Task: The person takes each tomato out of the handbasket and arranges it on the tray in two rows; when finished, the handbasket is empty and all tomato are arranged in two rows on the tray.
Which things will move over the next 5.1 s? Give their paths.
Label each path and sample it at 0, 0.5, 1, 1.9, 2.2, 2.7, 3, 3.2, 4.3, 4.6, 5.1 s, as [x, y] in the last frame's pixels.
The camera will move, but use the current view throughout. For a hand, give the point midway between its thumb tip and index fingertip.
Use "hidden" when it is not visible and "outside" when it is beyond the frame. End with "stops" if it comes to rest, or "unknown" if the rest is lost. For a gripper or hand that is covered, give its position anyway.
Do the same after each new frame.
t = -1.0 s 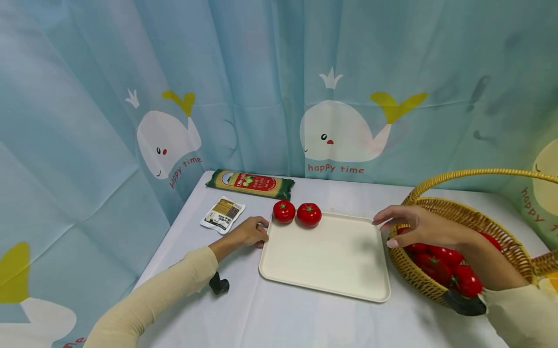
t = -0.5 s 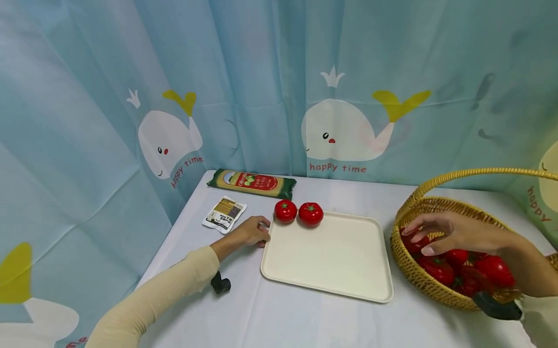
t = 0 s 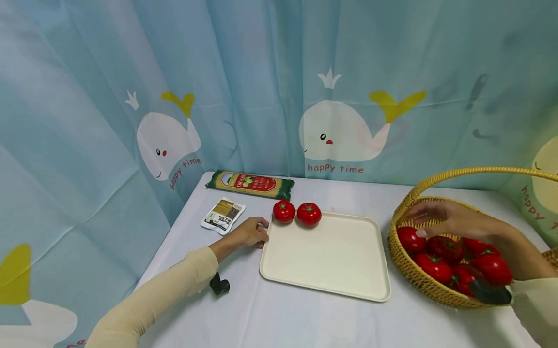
red tomato: [412, 240] [412, 240] [412, 239] [411, 239] [412, 234] [415, 228] [417, 227] [420, 226] [426, 229] [426, 230] [422, 235]
right hand: [424, 224] [421, 225] [415, 232] [414, 236] [416, 230] [421, 223] [423, 221] [427, 219] [433, 220] [433, 224] [430, 230]

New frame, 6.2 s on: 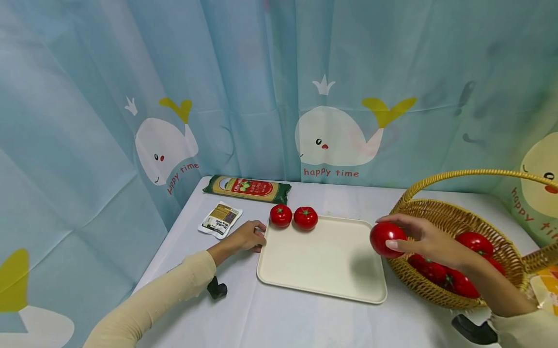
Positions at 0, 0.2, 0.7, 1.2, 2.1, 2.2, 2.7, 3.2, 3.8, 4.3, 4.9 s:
red tomato: [388, 240] [384, 240] [374, 241] [369, 242] [362, 242] [361, 242] [357, 243] [354, 241] [348, 238] [344, 234] [341, 231]
right hand: [395, 234] [388, 235] [377, 241] [370, 240] [363, 238] [364, 239] [360, 238] [355, 240] [350, 234] [346, 232] [344, 227]

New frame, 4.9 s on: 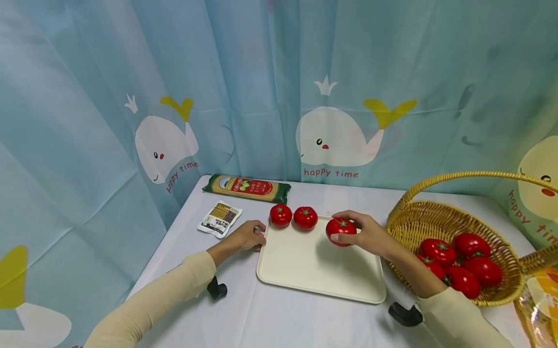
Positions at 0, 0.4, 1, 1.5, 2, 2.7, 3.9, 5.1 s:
red tomato: [341, 231] [339, 227] [338, 224] [337, 221] [333, 222] stops
right hand: [344, 227] [343, 223] [343, 217] [342, 217] [339, 218] [339, 219] [340, 218] [345, 213]

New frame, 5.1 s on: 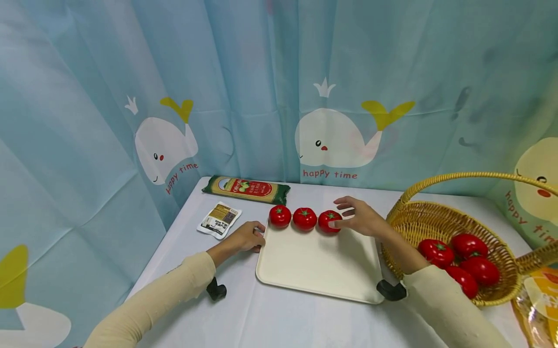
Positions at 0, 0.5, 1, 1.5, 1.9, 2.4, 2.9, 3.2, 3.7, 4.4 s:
red tomato: [436, 253] [436, 253] [436, 253] [436, 253] [436, 253] [436, 253] [431, 250] [427, 246] [420, 239] [418, 236]
right hand: [344, 213] [358, 227] [388, 239] [421, 239] [432, 230] [441, 231] [441, 238] [436, 239] [426, 238] [422, 235]

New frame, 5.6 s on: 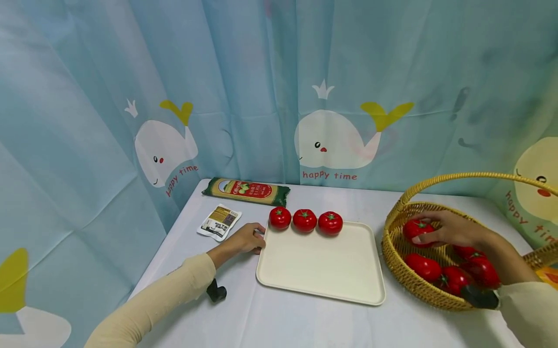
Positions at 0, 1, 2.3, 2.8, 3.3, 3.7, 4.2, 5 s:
red tomato: [419, 233] [427, 238] [400, 248] [388, 245] [369, 242] [363, 236] [357, 233] [352, 234]
right hand: [422, 230] [432, 235] [405, 244] [393, 242] [376, 238] [369, 231] [362, 228] [359, 229]

